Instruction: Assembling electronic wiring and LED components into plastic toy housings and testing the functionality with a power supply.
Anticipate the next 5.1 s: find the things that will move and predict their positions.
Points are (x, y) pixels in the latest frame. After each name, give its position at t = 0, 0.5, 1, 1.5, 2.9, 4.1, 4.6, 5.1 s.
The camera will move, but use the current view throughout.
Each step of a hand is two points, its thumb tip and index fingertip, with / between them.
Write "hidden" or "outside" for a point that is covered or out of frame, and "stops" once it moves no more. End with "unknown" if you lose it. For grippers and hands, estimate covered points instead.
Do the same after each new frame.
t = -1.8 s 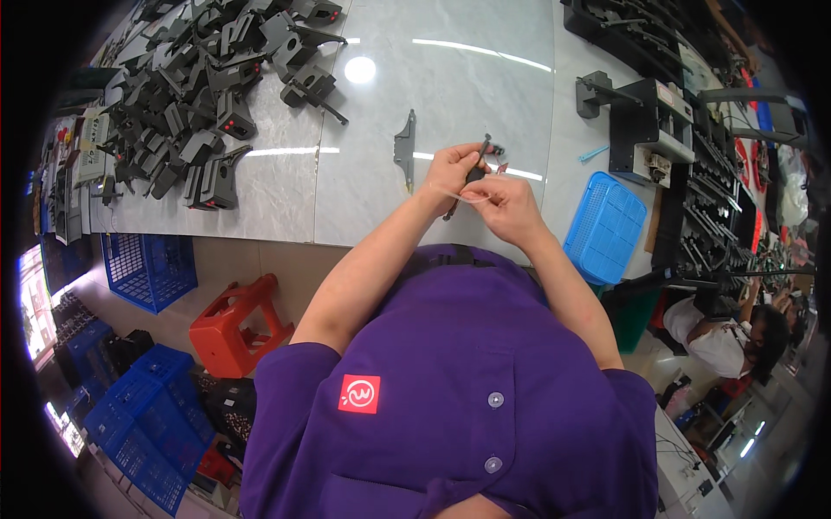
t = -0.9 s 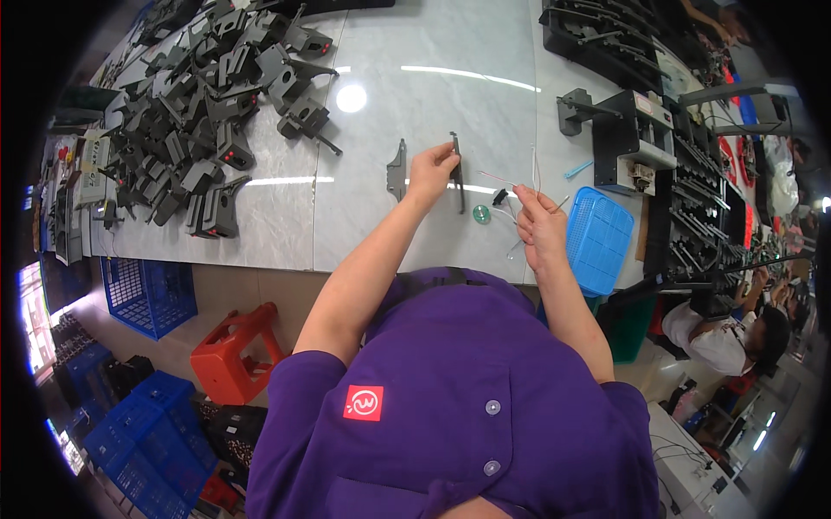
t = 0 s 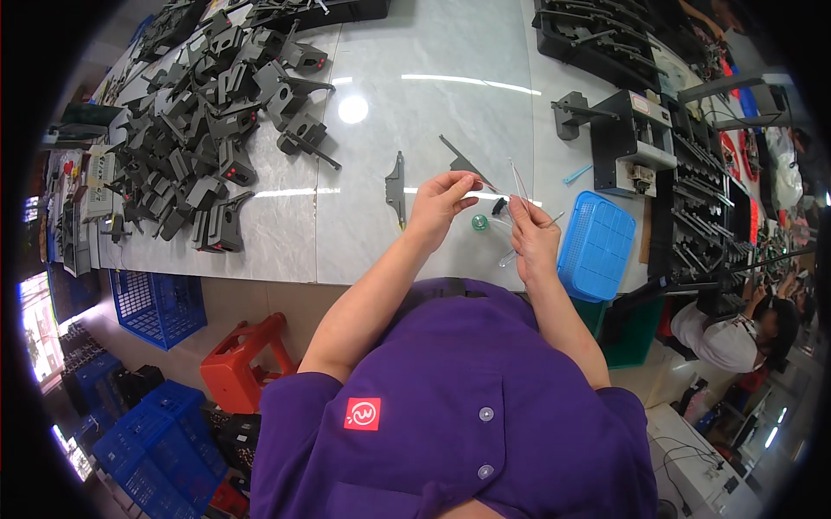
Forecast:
wiring harness with green circuit boards: (495, 208) (494, 205) (506, 208) (502, 209) (497, 213) (469, 184) (473, 193) (469, 228)
small screwdriver with clear handle: (534, 236) (540, 242) (560, 242) (557, 243) (536, 228) (534, 218) (536, 228) (525, 227)
left hand: (468, 176)/(477, 178) (444, 167)/(455, 170) (402, 165)/(410, 166) (405, 168)/(419, 168) (485, 221)/(488, 209) (452, 176)/(457, 172) (457, 182)/(462, 179) (467, 202)/(486, 205)
right hand: (515, 201)/(509, 202) (543, 203)/(525, 197) (564, 206)/(546, 198) (555, 204)/(538, 197) (506, 226)/(505, 215) (500, 212)/(494, 205) (520, 190)/(502, 204) (486, 209)/(482, 216)

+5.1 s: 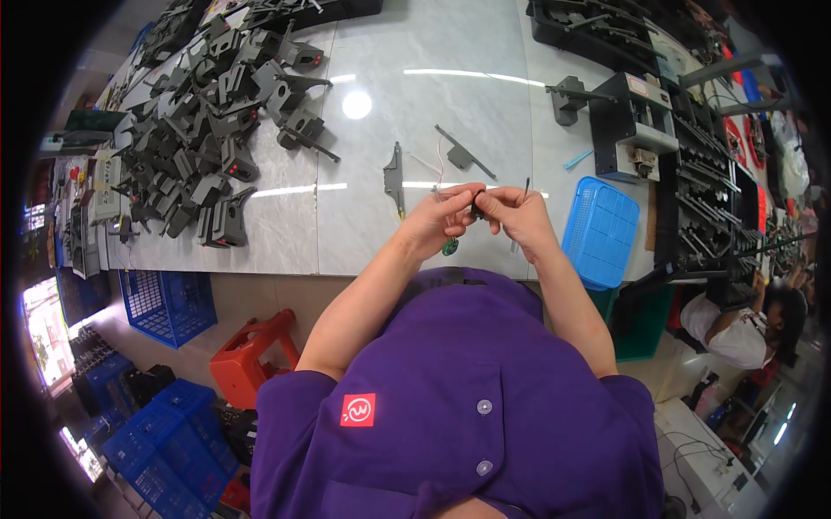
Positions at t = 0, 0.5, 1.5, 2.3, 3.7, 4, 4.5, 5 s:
grey plastic strip with rectangular tab: (462, 154) (462, 154) (462, 154) (462, 154) (368, 211) (244, 260) (167, 252) (157, 228)
grey tapered plastic housing piece: (393, 176) (393, 176) (386, 190) (371, 210) (358, 233) (237, 279) (160, 252) (147, 215)
wiring harness with green circuit boards: (465, 214) (334, 273) (395, 242) (396, 231) (351, 256) (231, 333) (206, 382) (150, 349)
small screwdriver with clear handle: (522, 211) (484, 202) (427, 191) (456, 215) (419, 253) (279, 283) (185, 251) (159, 220)
left hand: (462, 187)/(482, 191) (307, 270)/(310, 244) (397, 213)/(401, 215) (385, 225)/(397, 216) (360, 244)/(360, 233) (217, 332)/(220, 322) (199, 388)/(197, 378) (146, 352)/(145, 344)
right hand: (481, 194)/(478, 202) (425, 194)/(431, 183) (418, 209)/(425, 199) (425, 216)/(423, 211) (375, 243)/(366, 230) (249, 282)/(247, 272) (178, 262)/(178, 259) (163, 235)/(166, 226)

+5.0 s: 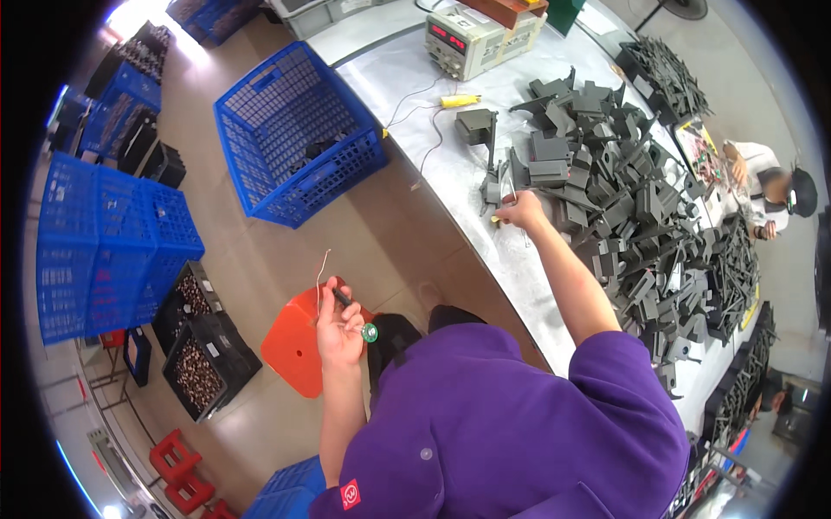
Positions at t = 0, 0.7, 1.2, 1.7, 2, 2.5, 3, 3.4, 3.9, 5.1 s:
wiring harness with green circuit boards: (343, 304) (313, 166) (338, 155) (356, 146) (355, 140) (365, 137) (364, 122) (369, 93) (549, 322) (644, 454)
small screwdriver with clear handle: (514, 197) (500, 249) (483, 239) (467, 230) (449, 228) (457, 198) (465, 166) (525, 223) (504, 468) hidden
left hand: (324, 291)/(333, 278) (310, 146)/(324, 145) (342, 137)/(354, 141) (360, 128)/(371, 131) (356, 121)/(368, 125) (367, 118)/(380, 119) (367, 112)/(379, 103) (373, 85)/(396, 79) (557, 319)/(577, 320) (648, 454)/(651, 442)
right hand: (499, 215)/(506, 208) (505, 214)/(509, 216) (526, 261)/(540, 250) (475, 231)/(481, 216) (457, 223)/(462, 206) (445, 223)/(460, 215) (459, 169)/(468, 157) (511, 224)/(526, 222) (497, 465)/(514, 477) (641, 496)/(638, 499)

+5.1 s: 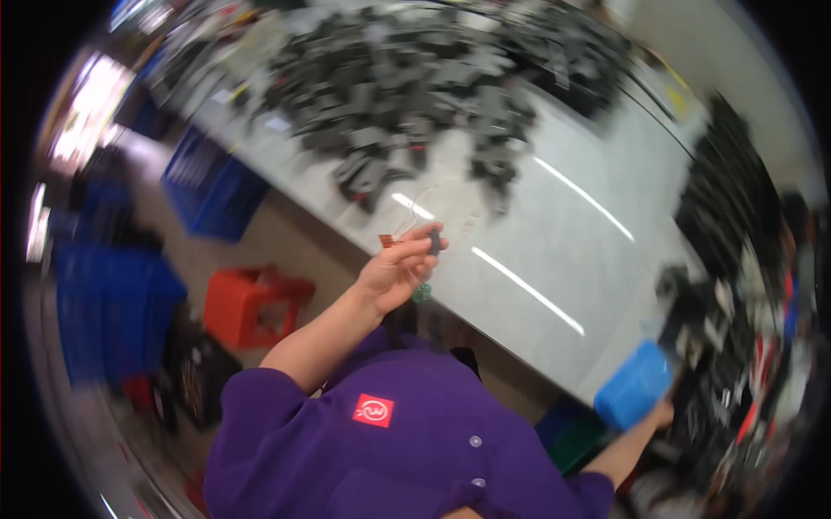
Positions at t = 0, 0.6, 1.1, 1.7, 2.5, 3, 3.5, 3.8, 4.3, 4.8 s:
wiring harness with green circuit boards: (423, 250) (243, 311) (166, 289) (151, 182) (177, 121) (181, 118) (185, 123) stops
yellow test plug with leads: (225, 104) (225, 104) (225, 104) (225, 104) (240, 98) (185, 116) (181, 123) (181, 124) (181, 124) (188, 123)
left hand: (424, 244)/(437, 230) (229, 306)/(231, 294) (158, 286)/(163, 275) (146, 179)/(153, 172) (176, 121)/(182, 111) (181, 112)/(185, 110) (185, 116)/(190, 113) stops
right hand: (662, 393)/(663, 399) (597, 256)/(603, 246) (109, 372)/(124, 384) (98, 202)/(106, 214) (227, 99)/(240, 88) (176, 118)/(181, 104) (174, 125)/(174, 111) (176, 125)/(174, 114) (173, 126)/(176, 115) (179, 124)/(183, 114)

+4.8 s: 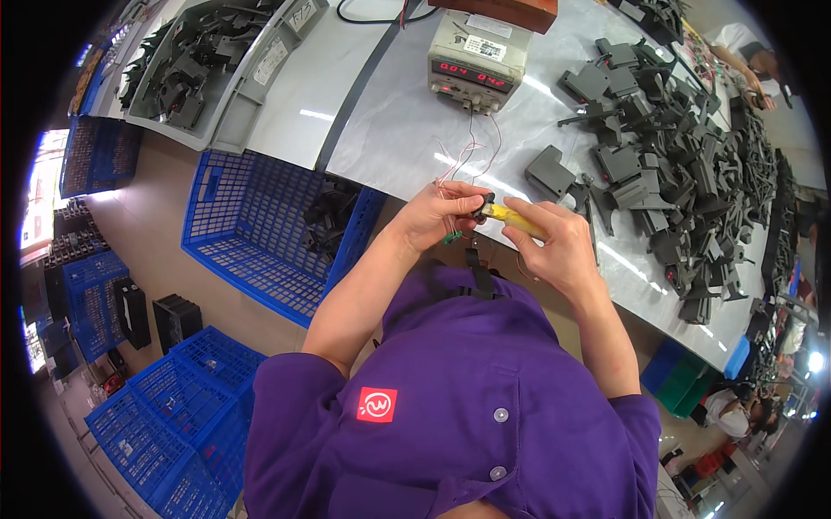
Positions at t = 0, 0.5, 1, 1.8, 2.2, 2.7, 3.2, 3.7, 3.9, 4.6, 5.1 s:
wiring harness with green circuit boards: (467, 210) (471, 182) (475, 160) (506, 137) (498, 147) (507, 158) (501, 196) (488, 174) (464, 174) (451, 173) (454, 164)
yellow test plug with leads: (513, 219) (529, 207) (548, 189) (549, 189) (545, 197) (542, 204) (544, 230) (540, 216) (526, 212) (510, 205) (513, 200)
left hand: (478, 199)/(489, 194) (491, 169)/(500, 165) (486, 189)/(503, 172) (498, 182)/(512, 162) (483, 148)/(496, 150) (493, 157)/(497, 157) (487, 198)/(490, 195) (474, 177)/(476, 176) (451, 176)/(459, 176) (437, 171)/(449, 168) (445, 183)/(460, 177)
right hand: (513, 231)/(513, 202) (517, 213)/(525, 186) (532, 189)/(541, 171) (520, 207)/(545, 168) (515, 216)/(541, 172) (513, 225)/(538, 181) (514, 254)/(538, 205) (506, 240)/(535, 189) (494, 235)/(520, 183) (484, 225)/(506, 177) (484, 222)/(508, 174)

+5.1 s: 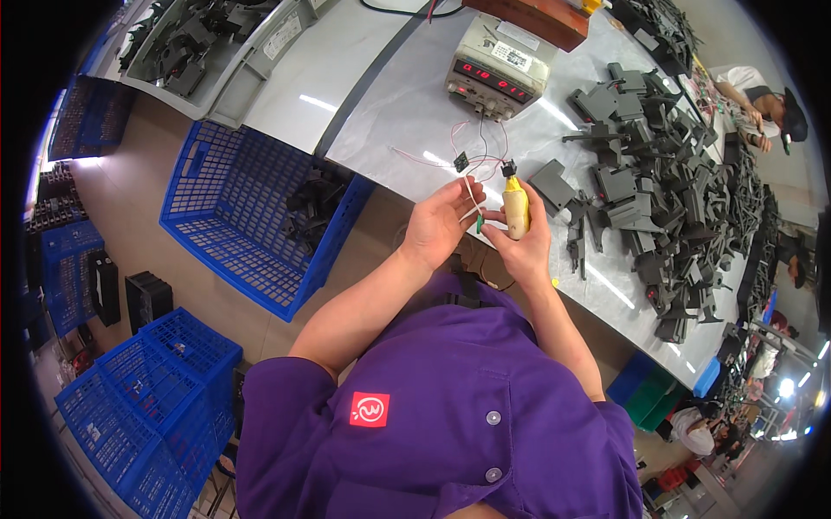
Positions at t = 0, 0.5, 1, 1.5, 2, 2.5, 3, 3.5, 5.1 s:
wiring harness with green circuit boards: (464, 166) (462, 172) (459, 180) (456, 185) (462, 210) (460, 214) (460, 217) (458, 223) (464, 234)
yellow test plug with leads: (515, 209) (513, 214) (508, 219) (496, 223) (484, 228) (480, 224) (483, 226) (489, 226) (494, 246)
left hand: (452, 184)/(467, 180) (440, 175)/(456, 173) (451, 179)/(457, 181) (446, 183)/(452, 185) (460, 186)/(468, 187) (460, 189)/(466, 193) (461, 194)/(468, 196) (466, 198)/(467, 205) (473, 213)/(477, 221)

